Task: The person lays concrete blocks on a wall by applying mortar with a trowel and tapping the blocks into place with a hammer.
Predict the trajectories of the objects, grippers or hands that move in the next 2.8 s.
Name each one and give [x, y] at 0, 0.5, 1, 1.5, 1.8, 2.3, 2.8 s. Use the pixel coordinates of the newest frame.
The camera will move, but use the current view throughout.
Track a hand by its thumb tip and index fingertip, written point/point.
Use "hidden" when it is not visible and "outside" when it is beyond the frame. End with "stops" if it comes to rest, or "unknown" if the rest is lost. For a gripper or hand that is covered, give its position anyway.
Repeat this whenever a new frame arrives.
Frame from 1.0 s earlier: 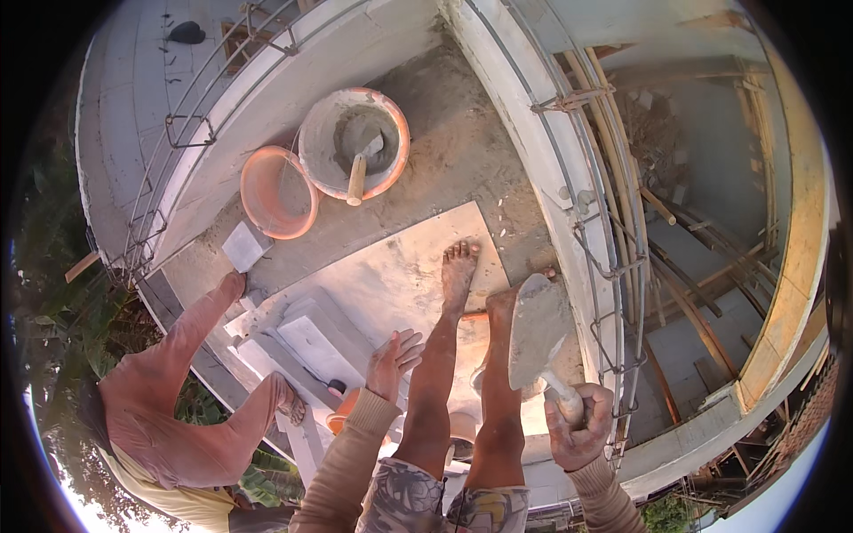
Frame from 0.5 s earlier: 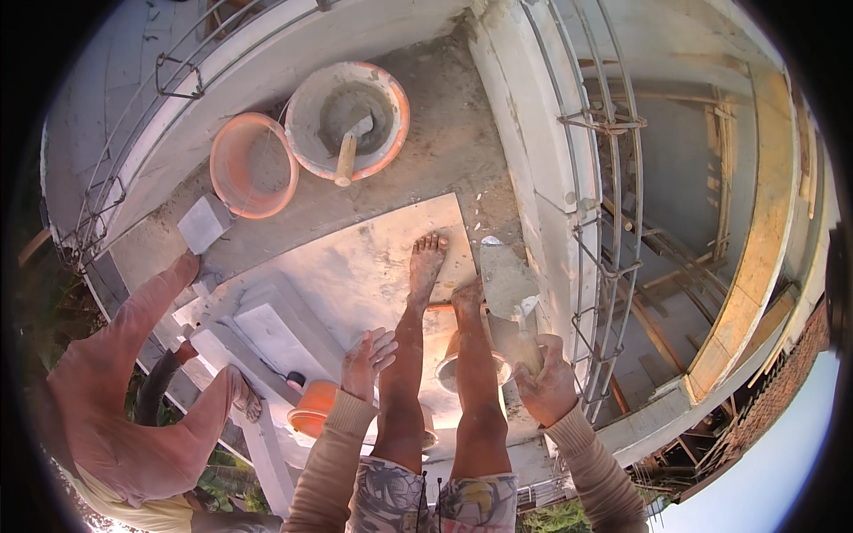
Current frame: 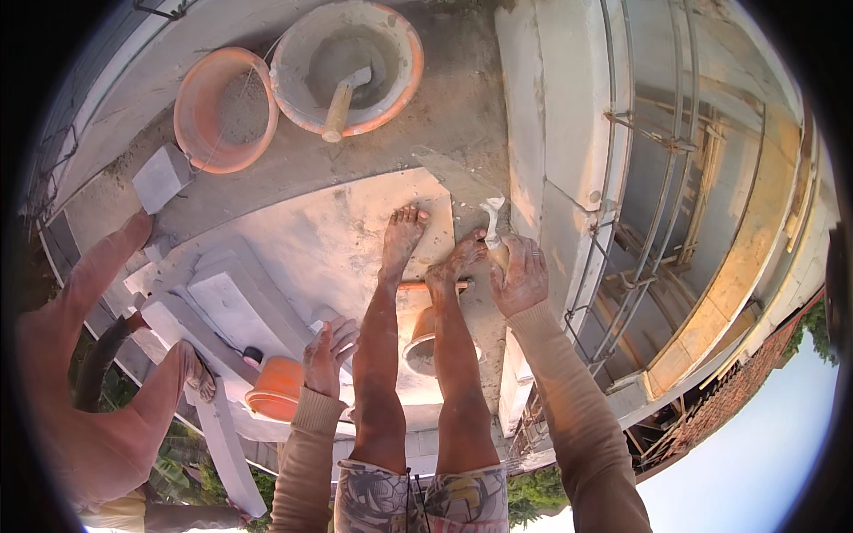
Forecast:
steel trowel with wooden handle: [473, 191] [436, 213] [429, 240] [513, 351] [614, 407] [485, 447] [486, 468]
left hand: [324, 323]/[343, 320] [323, 334]/[342, 329] [323, 341]/[341, 336] [301, 354]/[309, 344] [397, 288]/[387, 277] [606, 330]/[565, 302] [667, 329]/[622, 260]
right hand: [495, 263]/[505, 236] [491, 210]/[483, 195] [486, 240]/[478, 219] [552, 403]/[557, 374] [585, 446]/[597, 432] [447, 478]/[454, 465] [461, 482]/[457, 469]

